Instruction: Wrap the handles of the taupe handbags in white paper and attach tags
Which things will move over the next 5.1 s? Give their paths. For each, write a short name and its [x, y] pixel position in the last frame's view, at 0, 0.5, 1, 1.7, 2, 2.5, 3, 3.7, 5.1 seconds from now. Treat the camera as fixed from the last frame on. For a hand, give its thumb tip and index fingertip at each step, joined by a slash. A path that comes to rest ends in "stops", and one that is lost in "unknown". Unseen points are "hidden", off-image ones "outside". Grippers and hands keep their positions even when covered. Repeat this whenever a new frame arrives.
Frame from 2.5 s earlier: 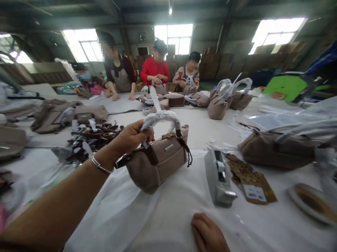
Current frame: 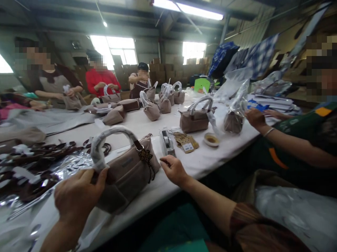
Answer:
taupe handbag with charm: [126, 176] [131, 171] [128, 171] [118, 179] [118, 179] [116, 186] [125, 184] [132, 186] [121, 179]
brown paper hang tag: hidden hidden [182, 141] [169, 203] [151, 217] [137, 205] [141, 187] hidden [113, 194]
left hand: [104, 173]/[99, 175] [106, 167]/[101, 168] [106, 167]/[101, 167] [124, 193]/[127, 180] [99, 209]/[105, 208] [89, 187]/[94, 178] [94, 175]/[105, 168] [92, 187]/[97, 183] [106, 190]/[111, 190]
right hand: [162, 162]/[159, 161] [178, 141]/[178, 143] [173, 134]/[175, 136] [136, 178]/[139, 183] [125, 199]/[130, 202] [112, 182]/[113, 184] [119, 164]/[118, 168] [114, 171]/[118, 171] [113, 184]/[112, 176]

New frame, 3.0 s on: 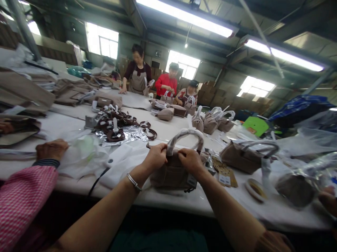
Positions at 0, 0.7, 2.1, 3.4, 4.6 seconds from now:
taupe handbag with charm: [173, 170] [178, 175] [175, 165] stops
brown paper hang tag: [192, 181] hidden [173, 172] [173, 170] [175, 173]
left hand: [166, 150]/[171, 149] [164, 157]/[164, 157] [170, 166]/[170, 168] [172, 156]/[174, 156] [172, 155]/[173, 159]
right hand: [179, 153]/[175, 155] [174, 155]/[172, 157] [177, 165]/[176, 159] [177, 153]/[177, 155] [175, 154]/[174, 156]

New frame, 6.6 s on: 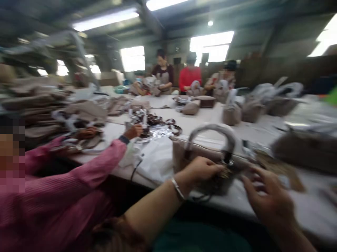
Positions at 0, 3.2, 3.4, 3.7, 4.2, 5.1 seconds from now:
taupe handbag with charm: [208, 167] hidden hidden [206, 160] [209, 160] [210, 157]
white wrapping paper sheet: hidden hidden outside [254, 204] [247, 204] [229, 198]

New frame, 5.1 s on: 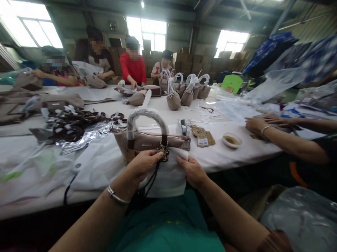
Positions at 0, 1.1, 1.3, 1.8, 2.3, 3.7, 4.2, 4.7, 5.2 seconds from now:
white wrapping paper sheet: [167, 173] [155, 175] [151, 175] [151, 180] [152, 184] [151, 186] [152, 181] [152, 175] [152, 176]
left hand: [167, 155]/[166, 156] [156, 157]/[142, 147] [154, 157]/[149, 155] [148, 153]/[150, 160] [157, 154]/[160, 158] [157, 157]/[158, 164] [158, 156]/[159, 163] [159, 155]/[159, 158] [160, 154]/[160, 156]
right hand: [176, 158]/[172, 155] [160, 154]/[162, 150] [159, 154]/[161, 150] [158, 155]/[160, 152] [157, 158]/[158, 156] [162, 162]/[156, 161] [171, 162]/[165, 155] [185, 129]/[185, 133] [187, 144]/[186, 147]

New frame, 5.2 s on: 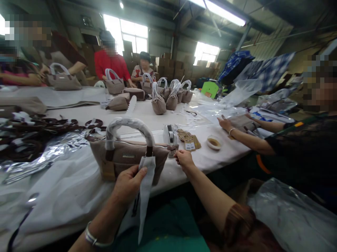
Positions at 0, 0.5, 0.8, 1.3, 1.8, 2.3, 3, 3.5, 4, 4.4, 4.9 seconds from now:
taupe handbag with charm: [129, 157] [128, 160] [126, 160] [126, 159] [127, 159] [130, 158] [133, 160] [131, 163] [130, 162] [129, 158] [118, 155]
white wrapping paper sheet: [141, 195] [140, 201] [140, 205] [143, 210] [141, 207] [141, 200] [144, 202] [147, 195] [146, 195] [146, 183] [145, 166]
left hand: [149, 168]/[149, 169] [147, 168]/[150, 171] [147, 169]/[150, 172] [147, 169]/[148, 173] [147, 168]/[149, 171] [148, 168]/[150, 172] [137, 183]/[148, 189] [150, 195]/[151, 196] [136, 194]/[146, 197] [145, 184]/[146, 184] [144, 169]/[143, 169]
right hand: [176, 151]/[175, 154] [152, 171]/[153, 175] [144, 165]/[146, 170] [140, 161]/[151, 166] [146, 164]/[148, 169] [152, 165]/[158, 167] [153, 165]/[157, 174] [146, 195]/[144, 193] [145, 189]/[144, 190] [159, 170]/[152, 172] [178, 142]/[176, 144]

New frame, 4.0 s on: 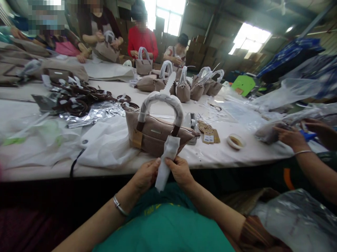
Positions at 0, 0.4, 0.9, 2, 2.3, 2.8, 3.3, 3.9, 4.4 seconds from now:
taupe handbag with charm: [157, 134] [156, 131] [146, 127] [152, 128] stops
white wrapping paper sheet: [166, 164] [167, 156] [166, 143] [169, 139] [168, 138] [167, 137] [167, 144] [166, 146] [168, 146]
left hand: [161, 160]/[166, 166] [167, 155]/[166, 157] [165, 144]/[164, 145] [164, 145]/[165, 146] [162, 147]/[164, 147] [161, 147]/[164, 144] [163, 146]/[164, 143] [166, 146]/[167, 146] [169, 146]/[168, 151]
right hand: [166, 160]/[164, 161] [180, 148]/[171, 149] [200, 129]/[197, 131] [164, 147]/[163, 150] [163, 143]/[163, 148] [163, 145]/[162, 148] [165, 145]/[168, 150] [170, 144]/[171, 153] [168, 146]/[169, 154]

